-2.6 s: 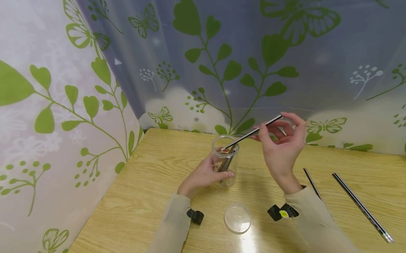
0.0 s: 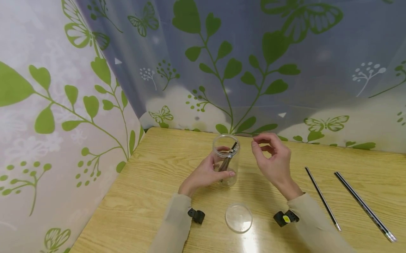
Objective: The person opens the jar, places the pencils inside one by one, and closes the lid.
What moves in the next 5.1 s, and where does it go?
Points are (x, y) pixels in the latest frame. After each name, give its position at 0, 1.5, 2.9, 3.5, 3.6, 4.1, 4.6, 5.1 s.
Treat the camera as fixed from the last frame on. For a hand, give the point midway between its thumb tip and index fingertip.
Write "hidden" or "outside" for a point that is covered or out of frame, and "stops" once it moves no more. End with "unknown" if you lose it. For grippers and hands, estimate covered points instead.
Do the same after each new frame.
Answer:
black striped pencil: (323, 198) (323, 198) (323, 199) (323, 198) (323, 198) (321, 187) (320, 172) (320, 161)
right hand: (251, 141) (298, 154) (303, 181) (300, 182) (300, 180) (302, 172) (308, 161) (312, 151)

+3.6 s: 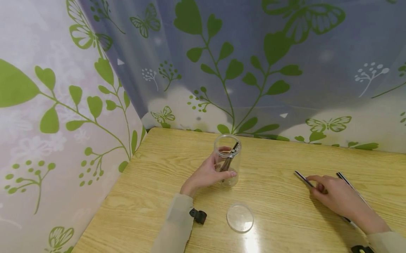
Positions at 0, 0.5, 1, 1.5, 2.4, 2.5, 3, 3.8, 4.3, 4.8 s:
black striped pencil: (324, 199) (323, 188) (321, 173) (320, 162) (309, 146) (308, 144) (297, 137) (290, 121) (265, 120) (246, 130)
right hand: (302, 181) (303, 173) (310, 162) (313, 152) (311, 134) (310, 133) (304, 126) (304, 112) (277, 110) (256, 117)

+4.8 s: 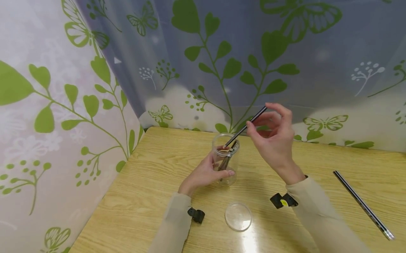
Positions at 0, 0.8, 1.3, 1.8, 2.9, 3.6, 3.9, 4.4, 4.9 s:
black striped pencil: (244, 129) (230, 145) (225, 154) stops
right hand: (254, 116) (227, 129) (225, 134) (238, 135) (293, 152) (314, 163) (323, 168) (343, 175) (343, 186)

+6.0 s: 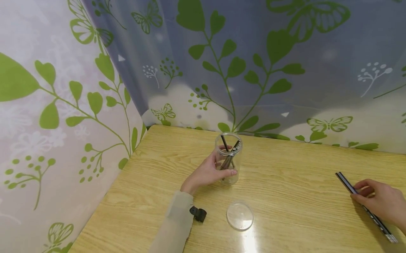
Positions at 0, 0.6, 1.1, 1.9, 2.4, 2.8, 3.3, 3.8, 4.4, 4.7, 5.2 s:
black striped pencil: (369, 206) (368, 207) (369, 201) (355, 179) (337, 165) (320, 152) (302, 138) (289, 128) (280, 120) (273, 117) (258, 113)
right hand: (347, 188) (345, 189) (349, 180) (340, 162) (325, 151) (311, 141) (296, 127) (291, 116) (285, 110) (279, 108) (265, 102)

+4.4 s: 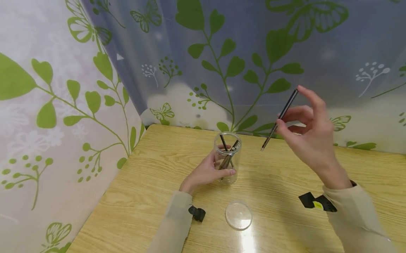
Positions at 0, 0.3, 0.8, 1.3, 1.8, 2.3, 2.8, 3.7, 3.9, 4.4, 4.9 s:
black striped pencil: (279, 119) (272, 116) (257, 112) (241, 116) (231, 130) (227, 142) (226, 152) stops
right hand: (284, 109) (278, 107) (264, 102) (245, 106) (228, 118) (223, 131) (226, 140) (248, 135) (259, 138) (287, 149) (302, 158)

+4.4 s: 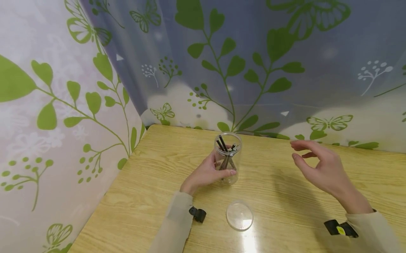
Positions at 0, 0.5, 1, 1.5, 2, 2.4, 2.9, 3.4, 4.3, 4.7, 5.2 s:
black striped pencil: (364, 208) (364, 208) (364, 208) (364, 208) (363, 207) (361, 205) (354, 191) (353, 182) (341, 159) (331, 151) (321, 139)
right hand: (288, 149) (303, 158) (314, 166) (331, 176) (342, 186) (340, 182) (338, 168) (339, 162) (336, 143) (325, 136) (318, 125)

